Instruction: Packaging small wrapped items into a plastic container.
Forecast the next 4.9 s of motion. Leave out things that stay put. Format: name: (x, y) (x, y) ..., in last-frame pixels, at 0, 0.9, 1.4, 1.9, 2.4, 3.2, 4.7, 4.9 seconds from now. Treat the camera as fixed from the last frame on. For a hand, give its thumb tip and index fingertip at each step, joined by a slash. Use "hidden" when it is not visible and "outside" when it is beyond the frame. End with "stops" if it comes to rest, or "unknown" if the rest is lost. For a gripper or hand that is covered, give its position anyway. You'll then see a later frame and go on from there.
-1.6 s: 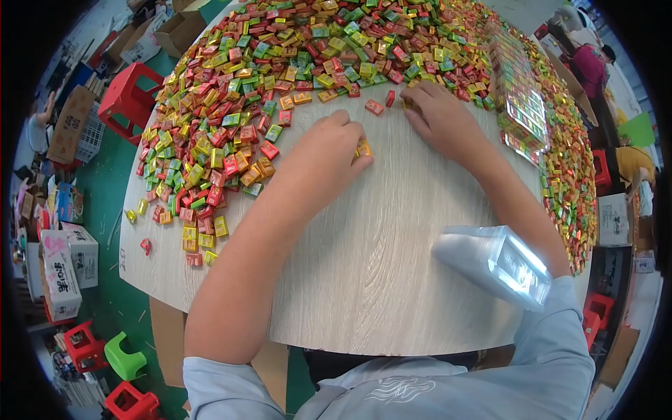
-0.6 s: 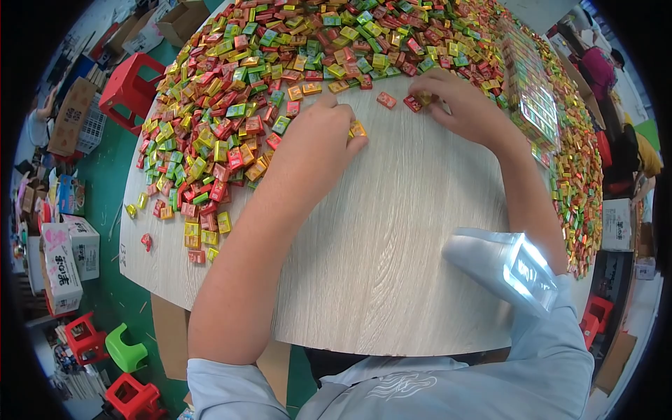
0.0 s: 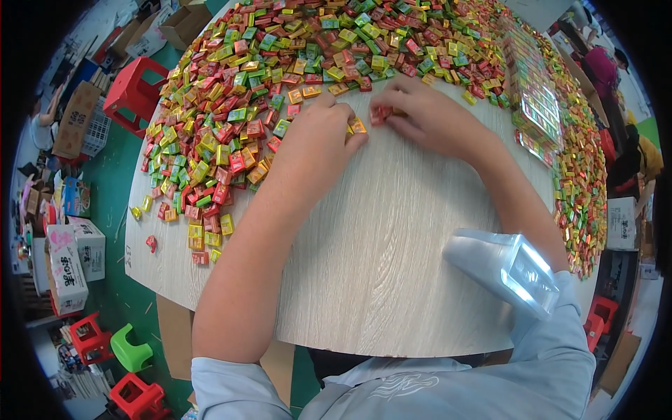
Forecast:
row of wrapped candies: (357, 127) (377, 132) (382, 128) (387, 127) (391, 129) (558, 229) (551, 286) (551, 293)
left hand: (358, 138)/(344, 120) (367, 152)/(356, 128) (366, 153)/(354, 129) (369, 152)/(362, 116) (372, 143)/(371, 121) (488, 204)/(505, 174) (470, 259)/(501, 214) (469, 265)/(501, 209)
right hand: (392, 118)/(375, 103) (417, 114)/(415, 108) (438, 89)/(436, 80) (425, 138)/(415, 114) (407, 141)/(393, 119) (528, 229)/(534, 192) (514, 309)/(542, 277) (520, 299)/(537, 267)

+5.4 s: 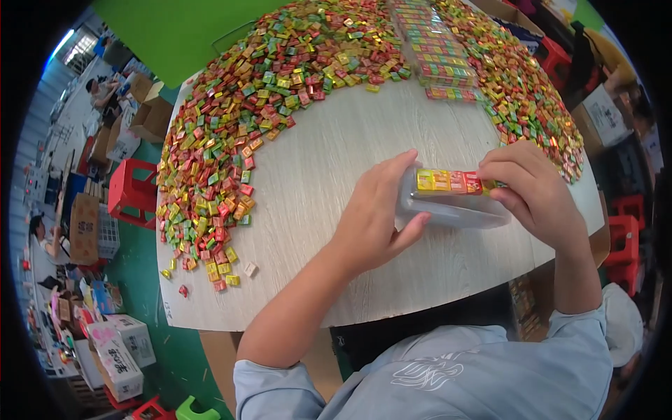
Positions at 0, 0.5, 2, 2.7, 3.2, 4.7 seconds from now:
row of wrapped candies: (458, 183) (451, 101) (449, 93) stops
clear plastic tray: (458, 184) (451, 102) (449, 93) stops
left hand: (420, 216)/(409, 153) (280, 84)/(258, 63) (348, 203)/(346, 185) (320, 182)/(315, 159) (351, 203)/(352, 167) (338, 202)/(339, 179)
right hand: (492, 189)/(487, 171) (469, 105)/(464, 96) (358, 155)/(351, 141) (355, 162)/(348, 150) (381, 167)/(369, 157) (388, 172)/(374, 154)

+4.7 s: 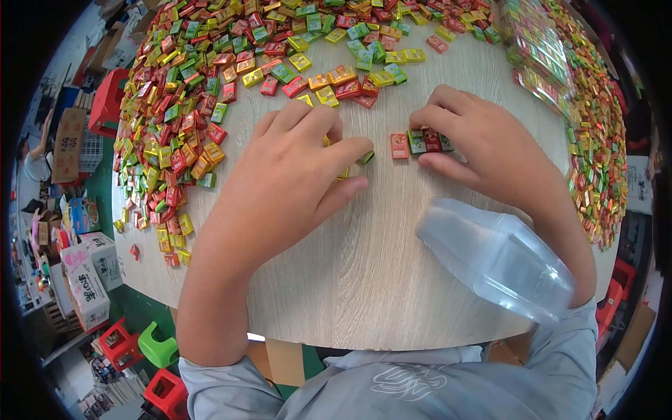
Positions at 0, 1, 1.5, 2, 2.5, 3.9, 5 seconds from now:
row of wrapped candies: (420, 143) (419, 142) (419, 142) (413, 142) (421, 144) (407, 162) (406, 160)
left hand: (352, 183)/(363, 148) (327, 185)/(331, 154) (331, 171)/(335, 145) (359, 183)/(366, 148) (373, 195)/(380, 151) (369, 194)/(378, 159) (368, 190)/(379, 155)
right hand: (435, 158)/(424, 125) (365, 79)/(361, 61) (387, 148)/(381, 144) (449, 141)/(435, 118) (441, 160)/(433, 129) (424, 186)/(418, 149) (424, 180)/(417, 145)

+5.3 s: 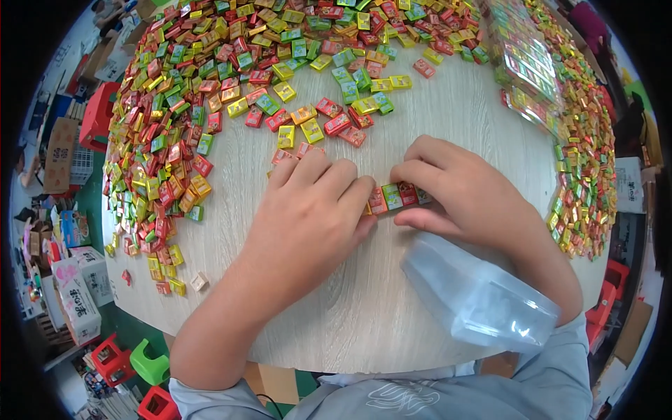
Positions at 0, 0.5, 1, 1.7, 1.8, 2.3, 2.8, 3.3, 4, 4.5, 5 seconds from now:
row of wrapped candies: (392, 196) (392, 195) (392, 195) (395, 194) (399, 192) (405, 183) (441, 137) (524, 309) (507, 278) (509, 284) (507, 288)
clear plastic tray: hidden hidden hidden hidden hidden hidden hidden (505, 327) (505, 283) (503, 281) (503, 287)
left hand: (361, 221)/(364, 187) (321, 219)/(314, 191) (332, 225)/(324, 207) (344, 220)/(345, 201) (347, 221)/(348, 201) (378, 193)/(374, 170) (416, 162)/(410, 136) (479, 301)/(517, 272) (432, 271)/(472, 244) (435, 259)/(462, 201) (430, 269)/(476, 215)
right hand: (407, 212)/(400, 177) (440, 120)/(439, 109) (456, 123)/(452, 107) (442, 206)/(425, 165) (439, 202)/(419, 164) (418, 201)/(406, 168) (456, 166)/(448, 127) (524, 328)/(549, 288) (505, 326)/(524, 310) (507, 313)/(532, 285) (521, 310)/(533, 295)

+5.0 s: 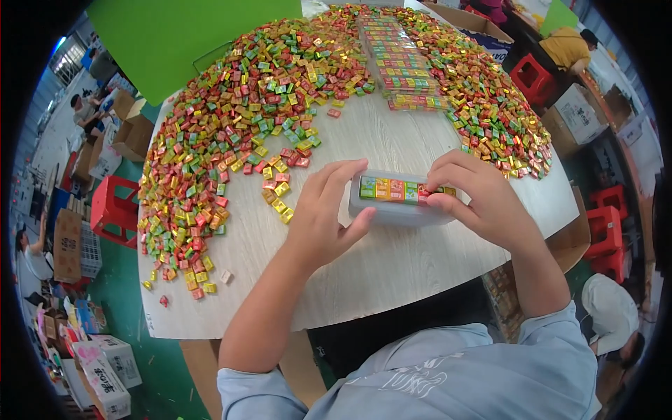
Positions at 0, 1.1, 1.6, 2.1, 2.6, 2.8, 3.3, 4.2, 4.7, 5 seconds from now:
stack of clear plastic trays: (404, 206) (400, 208) (400, 208) (400, 208) (400, 208) (400, 208) (400, 208) (400, 208) (392, 254) (397, 252)
row of wrapped candies: (407, 191) (409, 99) (406, 99) (412, 99) stops
clear plastic tray: (405, 192) (409, 100) (406, 100) (412, 99) stops
short row of wrapped candies: hidden hidden hidden hidden (303, 206) (308, 206) (299, 206) (306, 181) (302, 166) (306, 171)
left hand: (363, 209)/(360, 161) (347, 124)/(341, 112) (330, 117)/(325, 113) (279, 217)/(277, 207) (294, 217)/(288, 210) (297, 214)/(287, 201) (281, 212)/(271, 198) (403, 324)/(383, 276) (395, 312)/(354, 266) (379, 300)/(346, 262)
right hand: (434, 203)/(435, 190) (432, 112)/(427, 100) (427, 110)/(421, 96) (325, 168)/(310, 161) (319, 211)/(310, 201) (316, 214)/(305, 201) (311, 211)/(303, 202) (311, 189)/(311, 178) (301, 171)/(286, 155) (312, 174)/(295, 165)

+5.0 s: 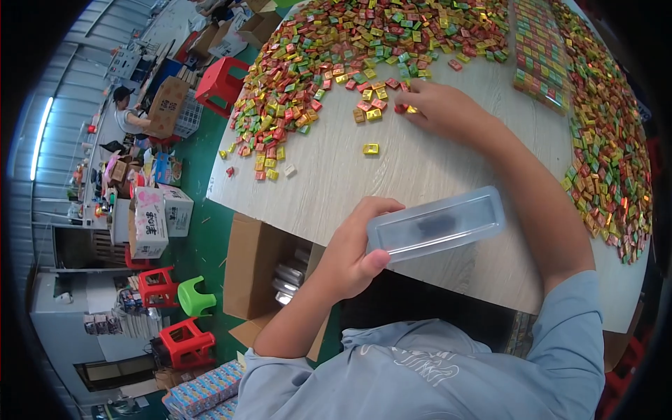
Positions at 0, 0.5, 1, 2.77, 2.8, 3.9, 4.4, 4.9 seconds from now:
short row of wrapped candies: (407, 109) (444, 89) (441, 90) (467, 149) (466, 149) (462, 145) stops
left hand: (390, 258)/(396, 208) (370, 205)/(379, 171) (401, 83)/(398, 79) (446, 158)/(458, 138) (447, 158)/(458, 138) (446, 155)/(456, 135) stops
right hand: (412, 114)/(399, 99) (448, 96)/(439, 81) (443, 97)/(433, 84) (473, 163)/(464, 135) (473, 164)/(464, 136) (478, 161)/(464, 134) stops

